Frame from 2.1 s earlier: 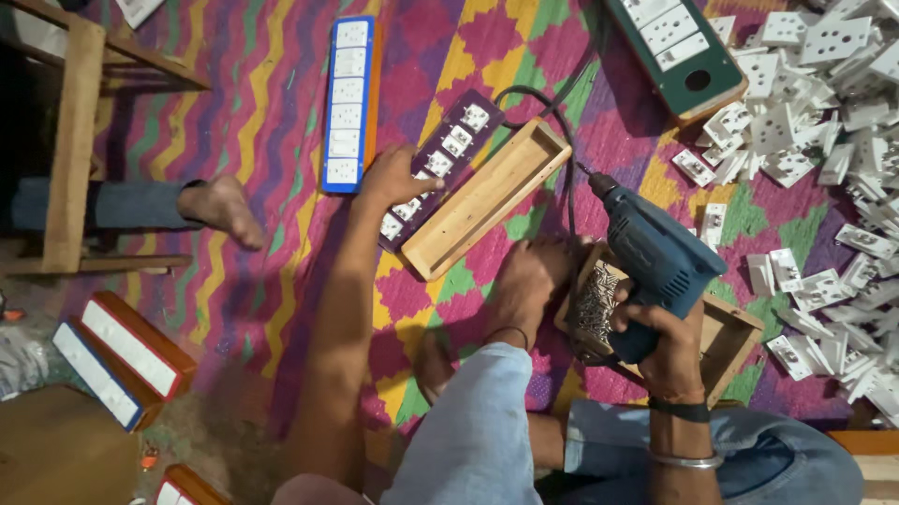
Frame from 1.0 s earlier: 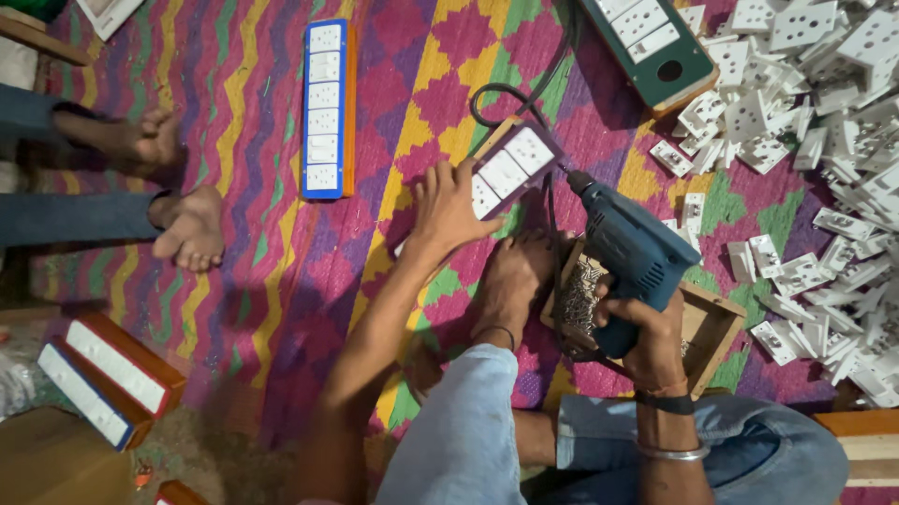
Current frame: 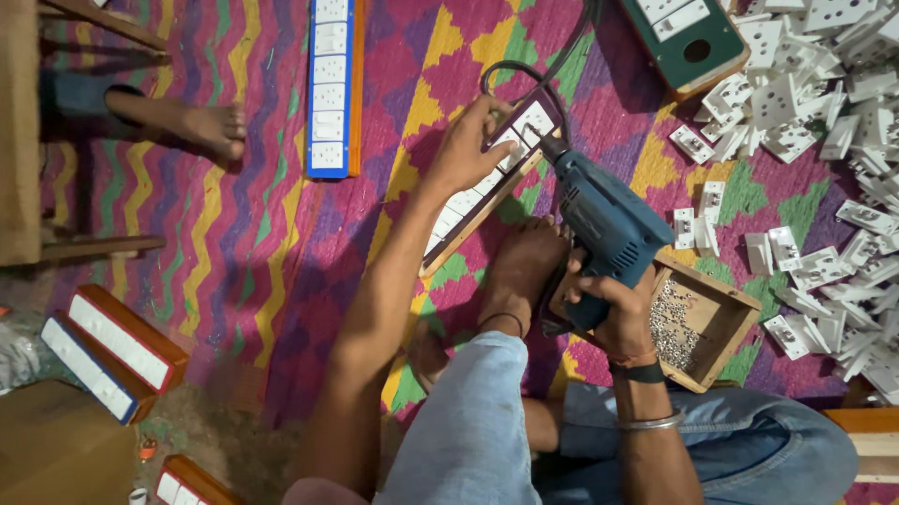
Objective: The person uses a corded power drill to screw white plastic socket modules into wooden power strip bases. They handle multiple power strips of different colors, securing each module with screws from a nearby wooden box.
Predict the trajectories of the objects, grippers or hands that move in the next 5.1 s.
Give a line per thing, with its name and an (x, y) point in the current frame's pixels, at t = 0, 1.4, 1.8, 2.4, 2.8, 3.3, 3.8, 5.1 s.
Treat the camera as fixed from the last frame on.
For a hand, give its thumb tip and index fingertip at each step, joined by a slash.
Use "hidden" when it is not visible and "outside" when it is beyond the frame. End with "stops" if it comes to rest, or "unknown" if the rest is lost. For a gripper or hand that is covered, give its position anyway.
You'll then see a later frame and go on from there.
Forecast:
blue corded power drill: (610, 227) (598, 245) (589, 250) (583, 262) (565, 263) (565, 262) (564, 263) (535, 280)
left hand: (513, 146)/(506, 112) (499, 174)/(502, 139) (487, 177)/(482, 147) (474, 196)/(475, 158) (461, 194)/(459, 167) (462, 196)/(460, 170) (461, 197)/(459, 171) (447, 212)/(447, 195)
right hand: (589, 281)/(583, 233) (586, 303)/(578, 256) (579, 312)/(567, 273) (571, 318)/(559, 283) (559, 322)/(549, 270) (562, 324)/(551, 272) (562, 326)/(551, 274) (533, 343)/(523, 310)

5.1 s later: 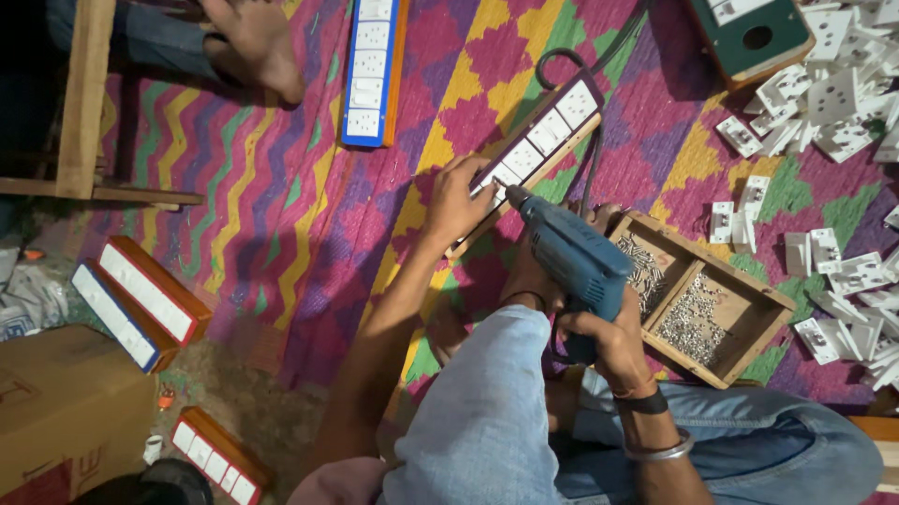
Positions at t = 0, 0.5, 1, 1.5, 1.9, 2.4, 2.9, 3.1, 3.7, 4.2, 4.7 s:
blue corded power drill: (576, 260) (590, 255) (569, 277) (578, 269) (571, 273) (573, 272) (579, 269) (581, 266) (587, 265) (728, 220) (746, 204)
purple panel with white sockets: (523, 159) (536, 147) (533, 155) (536, 141) (532, 141) (535, 139) (532, 137) (532, 137) (533, 138) (545, 147) (542, 151)
left hand: (489, 186)/(491, 169) (504, 177)/(502, 159) (484, 202)/(483, 182) (488, 203)/(485, 172) (481, 209)/(476, 187) (484, 209)/(475, 187) (484, 207)/(476, 189) (486, 206)/(474, 187) (485, 205)/(471, 193) (500, 225)/(498, 212) (498, 226)/(497, 220)
right hand: (569, 322)/(561, 289) (578, 315)/(572, 279) (566, 338)/(559, 309) (574, 334)/(569, 293) (573, 336)/(565, 299) (572, 333)/(564, 294) (574, 330)/(564, 289) (578, 328)/(568, 284) (587, 326)/(573, 275) (730, 266)/(711, 234) (743, 244)/(769, 236)

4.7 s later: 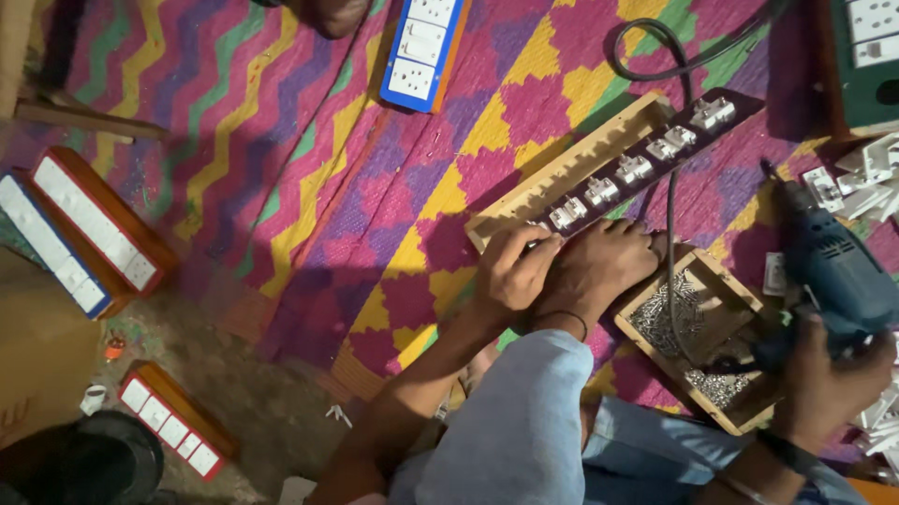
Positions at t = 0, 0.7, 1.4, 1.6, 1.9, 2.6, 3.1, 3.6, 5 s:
purple panel with white sockets: (635, 170) (678, 189) (673, 202) (649, 190) (626, 174) (620, 169) (622, 167) (621, 167) (618, 160)
long wooden power strip base: (573, 174) (582, 176) (587, 176) (585, 173) (593, 169) stops
left hand: (554, 247)/(555, 241) (504, 248)/(481, 215) (528, 221)/(530, 215) (529, 210)/(532, 203) (556, 222)/(556, 213) (547, 225)/(545, 218) (541, 229)/(545, 218) (543, 228)/(540, 219) (539, 240)/(540, 213)
right hand: (819, 320)/(848, 315) (662, 226)/(651, 241) (650, 245)/(643, 259) (620, 234)/(611, 240) (593, 219)/(596, 243) (581, 211)/(577, 223) (580, 210)/(577, 213) (579, 210)/(576, 212) (575, 213)/(581, 203)

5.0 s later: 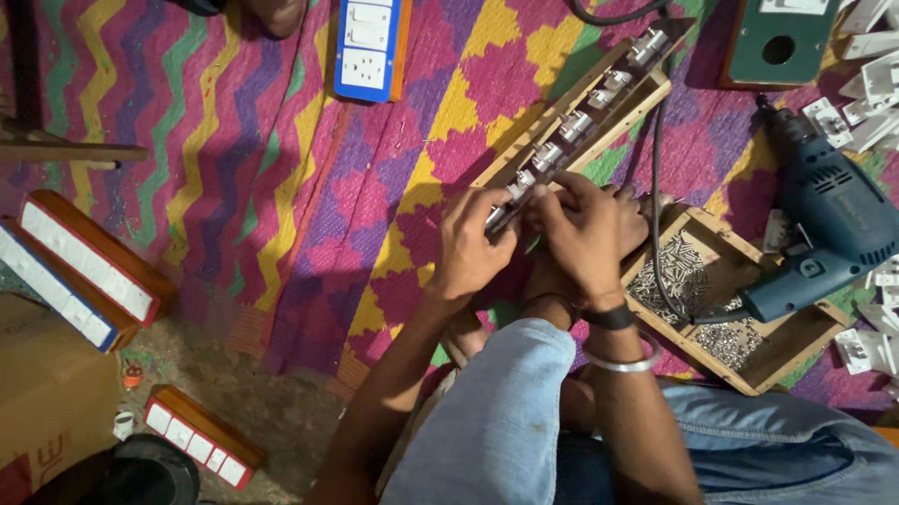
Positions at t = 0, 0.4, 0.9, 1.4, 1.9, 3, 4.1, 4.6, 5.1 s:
blue corded power drill: (833, 206) (833, 206) (834, 219) (837, 297) (633, 287) (627, 280) stops
purple panel with white sockets: (579, 130) (569, 134) (567, 119) (565, 112) (569, 103) (563, 108) (571, 111) (570, 109) (576, 105)
left hand: (510, 222)/(505, 195) (511, 211)/(501, 191) (501, 204)/(493, 181) (495, 200)/(488, 177) (494, 197)/(487, 177) (493, 198)/(487, 176) (501, 200)/(493, 179) (502, 196)/(492, 179) (508, 192)/(497, 173)
right hand: (543, 190)/(551, 178) (796, 284)/(874, 297) (894, 249)/(838, 216) (800, 362)/(813, 316) (631, 346)/(633, 306) (631, 338)/(624, 301) (631, 338)/(621, 305) (633, 335)/(625, 302) (623, 336)/(623, 298)

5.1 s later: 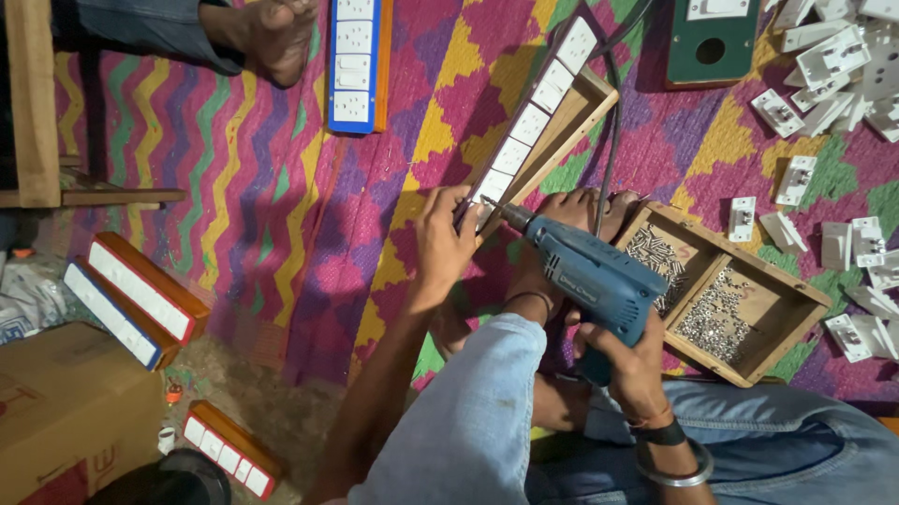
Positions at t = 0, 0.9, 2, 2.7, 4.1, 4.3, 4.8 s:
purple panel with white sockets: (528, 125) (532, 118) (533, 118) (531, 113) stops
left hand: (479, 205)/(467, 189) (471, 223)/(462, 200) (473, 222)/(464, 201) (475, 221)/(462, 204) (473, 216)/(464, 199) stops

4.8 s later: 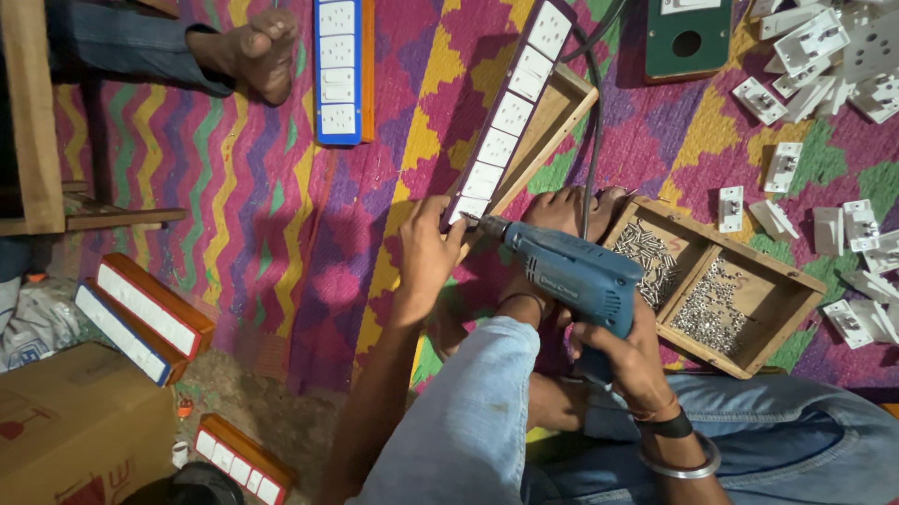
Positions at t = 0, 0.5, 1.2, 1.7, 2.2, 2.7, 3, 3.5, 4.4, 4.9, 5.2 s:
blue corded power drill: (577, 278) (573, 278) (673, 255) (761, 222) (829, 180) (780, 171) (779, 189) (735, 194) (805, 141) (806, 172) (817, 173)
purple panel with white sockets: (511, 115) (511, 114) (517, 113) (540, 98) (501, 149) (503, 147) (494, 158) outside outside outside outside
long wooden power strip base: (524, 153) (524, 153) (524, 153) (524, 153) (524, 153) (507, 158) (500, 171) outside outside outside outside
blue and orange power strip: (341, 49) (341, 49) (341, 49) (341, 49) (341, 49) (341, 49) (341, 49) (341, 49) (341, 49) (283, 6) (407, 88)
left hand: (462, 221)/(450, 204) (460, 221)/(452, 206) (508, 156)/(493, 123) (514, 156)/(500, 139) (481, 184)/(473, 153) (513, 204)/(473, 133) (485, 225)/(435, 172) outside outside (410, 31)/outside (450, 118)/(402, 68)
right hand: (580, 329)/(579, 288) (575, 329)/(583, 287) (661, 309)/(658, 270) (747, 266)/(739, 234) (836, 223)/(893, 195) (792, 215)/(830, 192) (785, 223)/(821, 207) (728, 183)/(762, 171) (807, 174)/(828, 169) (832, 183)/(799, 191) (832, 214)/(797, 188)

